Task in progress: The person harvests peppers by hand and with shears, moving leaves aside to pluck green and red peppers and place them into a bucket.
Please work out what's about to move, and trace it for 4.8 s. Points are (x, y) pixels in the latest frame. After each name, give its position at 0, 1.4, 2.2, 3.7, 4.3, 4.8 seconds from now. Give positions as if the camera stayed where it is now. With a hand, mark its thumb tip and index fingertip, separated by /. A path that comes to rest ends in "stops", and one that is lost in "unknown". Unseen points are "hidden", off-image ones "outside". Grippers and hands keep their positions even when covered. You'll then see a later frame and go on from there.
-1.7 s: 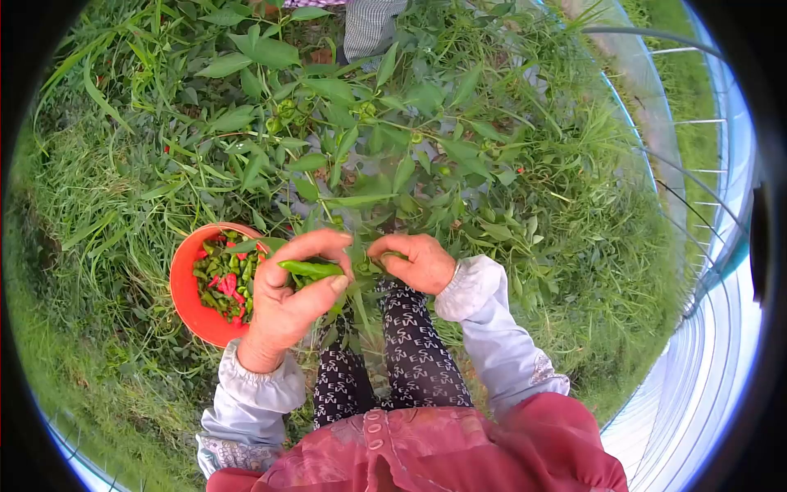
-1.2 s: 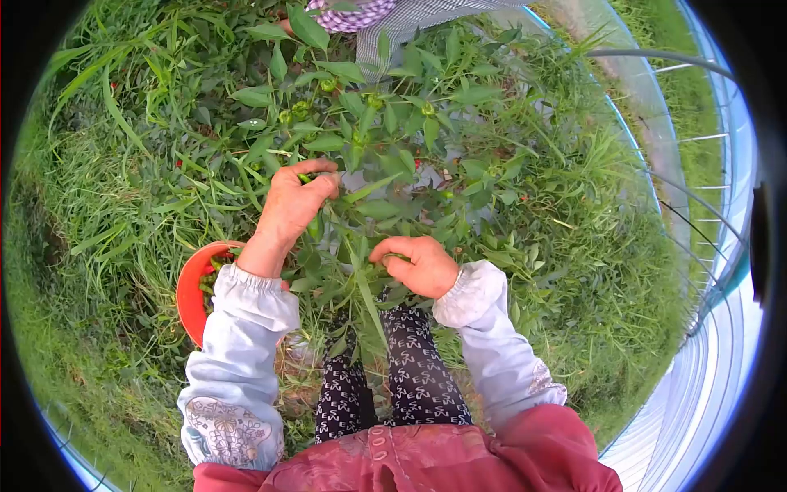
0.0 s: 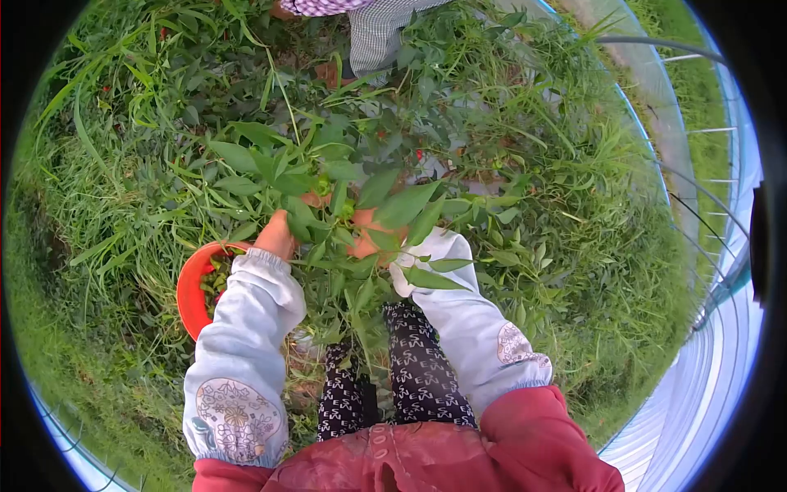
leafy pepper plant: (338, 215) (293, 265) (281, 277) (294, 271) (325, 253) (294, 273)
plump green pepper: hidden (272, 216) (272, 216) (272, 216) (295, 214) (254, 271)
left hand: (332, 187)/(333, 193) (317, 231)/(313, 234) (301, 240)/(310, 231) (268, 257)/(259, 214) (307, 240)/(311, 204) (276, 267)/(279, 261)
right hand: (342, 238)/(337, 225) (344, 299)/(347, 282) (303, 265)/(292, 241) (322, 262)/(313, 238) (319, 261)/(308, 240) (321, 267)/(312, 250)

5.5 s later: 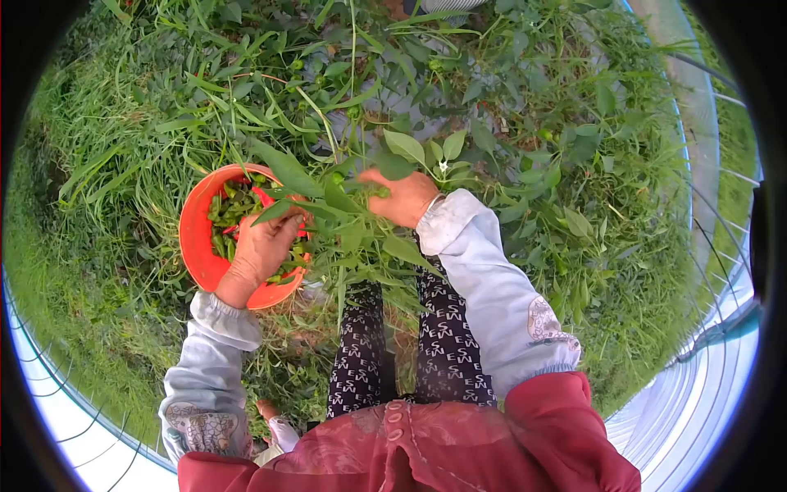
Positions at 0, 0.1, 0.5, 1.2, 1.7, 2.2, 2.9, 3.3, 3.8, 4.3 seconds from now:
leafy pepper plant: (342, 221) (340, 225) (330, 220) (321, 206) (331, 207) (374, 227) (431, 242) (437, 222) (405, 230) (394, 236)
left hand: (299, 234)/(296, 209) (323, 217)/(323, 192) (347, 214)/(362, 184) (314, 204)/(333, 192) (346, 233)/(349, 219) (332, 239)/(331, 228) (364, 246)/(374, 226) (411, 155)/(416, 148) (383, 195)/(386, 185) (386, 203)/(389, 189)
right hand: (375, 204)/(364, 180) (375, 201)/(363, 179) (374, 194)/(361, 172) (359, 192)/(350, 170) (281, 283)/(276, 262) (256, 292)/(236, 262) (372, 229)/(364, 197) (455, 151)/(445, 143) (493, 114)/(490, 109) (467, 114)/(472, 117)

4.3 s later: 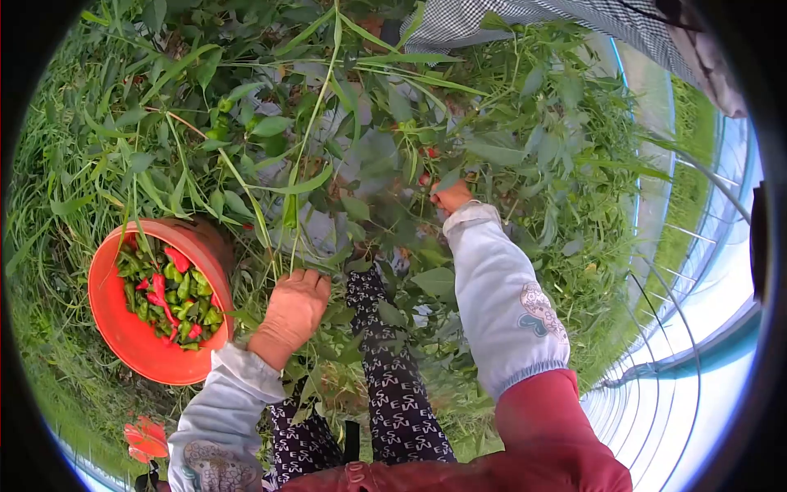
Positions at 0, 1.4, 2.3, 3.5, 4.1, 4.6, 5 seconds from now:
leafy pepper plant: (326, 338) (312, 356) (302, 337) (275, 341) (264, 340) stops
left hand: (318, 298)/(322, 280) (320, 302)/(332, 287) (294, 248)/(297, 218) (235, 308)/(229, 289) (250, 118)/(251, 106) (252, 134)/(248, 113) (233, 137)/(228, 119)
right hand: (424, 184)/(429, 186) (314, 219)/(316, 217) (300, 253)/(302, 235) (278, 254)/(286, 246) (266, 281)/(241, 245) (262, 280)/(245, 247) (257, 279)/(243, 250)

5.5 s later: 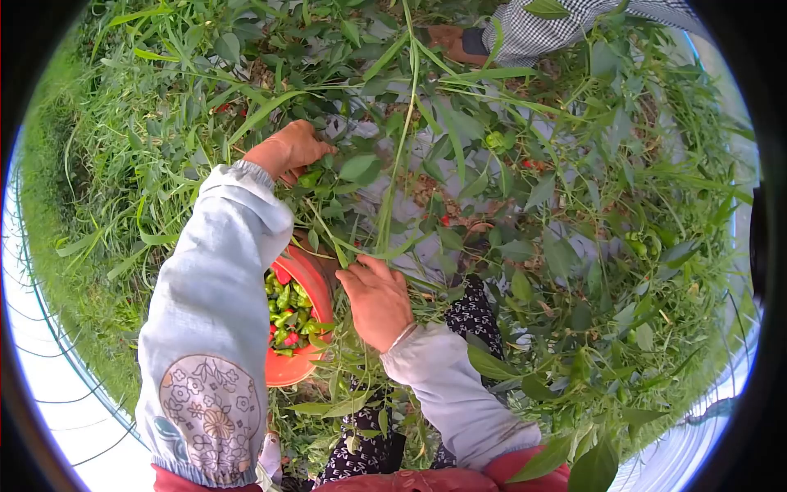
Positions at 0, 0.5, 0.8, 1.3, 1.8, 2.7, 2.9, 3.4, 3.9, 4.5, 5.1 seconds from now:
leafy pepper plant: (354, 357) (356, 360) (357, 360) (353, 362) (355, 362) (347, 361) (341, 360) (351, 368) (352, 366) (338, 368) (346, 352)
handful of green peppers: (310, 177) (336, 148) (331, 128) (308, 194) (298, 243) (289, 310) hidden hidden hidden hidden hidden
left hand: (330, 148)/(312, 146) (344, 146)/(352, 140) (344, 127)/(335, 130) (335, 183)/(333, 189) (315, 204)/(316, 190) (290, 326)/(291, 306) (296, 297)/(298, 281) (365, 214)/(352, 183) (326, 246)/(328, 239) (342, 110)/(349, 105) (346, 120)/(352, 110)
right hand: (354, 295)/(345, 270) (357, 294)/(348, 271) (358, 293)/(347, 270) (357, 293)/(345, 271) (355, 295)/(347, 272) (351, 288)/(340, 258) (350, 289)/(338, 263) (352, 284)/(342, 276) (346, 286)/(340, 276) (335, 299)/(327, 282) (336, 298)/(331, 277)

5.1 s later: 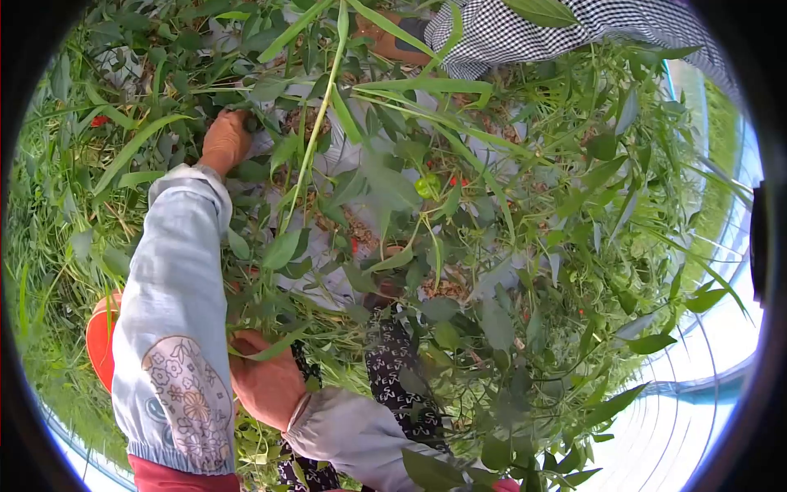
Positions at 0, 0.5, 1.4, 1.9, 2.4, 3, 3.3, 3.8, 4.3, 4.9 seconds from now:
orange plastic bucket: (106, 342) (106, 342) (106, 342) (106, 342) (106, 342) (106, 342) (106, 342) (106, 342) (106, 342) (148, 382)
leafy pepper plant: (258, 437) (250, 437) hidden hidden hidden (283, 438) (272, 438) (262, 428) (263, 428) (303, 437)
long green pepper: hidden (212, 134) (356, 219) hidden hidden hidden hidden hidden hidden hidden
round green pepper: (428, 186) (428, 186) (428, 186) (428, 186) (430, 211) (431, 246) (352, 381) hidden hidden hidden
left hand: (240, 129)/(248, 115) (209, 147)/(228, 100) (380, 213)/(377, 208) (396, 156)/(402, 161) (387, 228)/(379, 220) (436, 268)/(421, 235) (353, 410)/(351, 367) (159, 391)/(149, 374) (156, 380)/(147, 366) (154, 419)/(138, 405)
right hand: (235, 376)/(224, 352) (227, 373)/(219, 353) (226, 371)/(220, 354) (227, 372)/(222, 357) (225, 375)/(219, 361) (220, 372)/(215, 359) (225, 371)/(223, 359) (234, 370)/(228, 361) (233, 371)/(224, 362) (266, 362)/(263, 356)

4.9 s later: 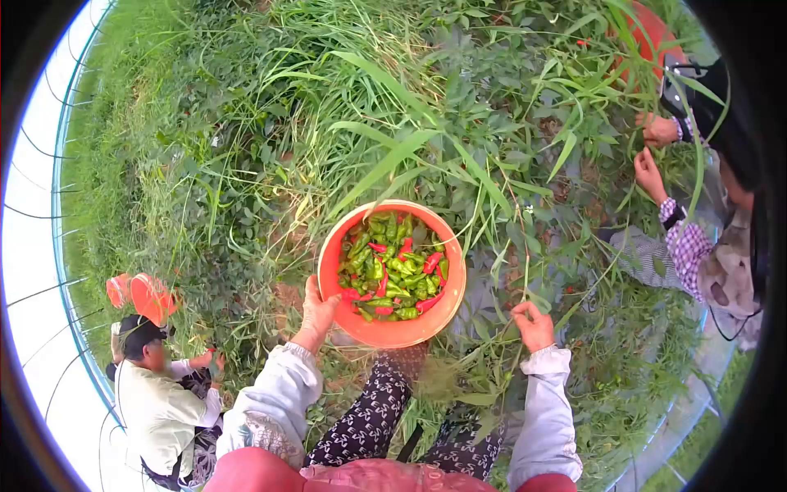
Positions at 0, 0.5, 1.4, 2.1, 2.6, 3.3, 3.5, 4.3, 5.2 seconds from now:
orange plastic bucket: (391, 273) (400, 268) (331, 88) (329, 100) (332, 97) (323, 126) stops
left hand: (342, 295)/(322, 273) (339, 303)/(339, 287) (321, 131)/(328, 132) (331, 146)/(338, 151) (332, 142)/(342, 155) (388, 259)/(396, 251) (362, 254)/(370, 247) (374, 262)/(380, 256) (439, 270)/(450, 264)
right hand: (516, 316)/(518, 313) (524, 311)/(526, 307) (524, 316)/(525, 305) (483, 151)/(506, 124) (443, 284)/(437, 259) (435, 313)/(432, 276) (443, 319)/(443, 305) (455, 279)/(456, 272) (534, 316)/(526, 305)

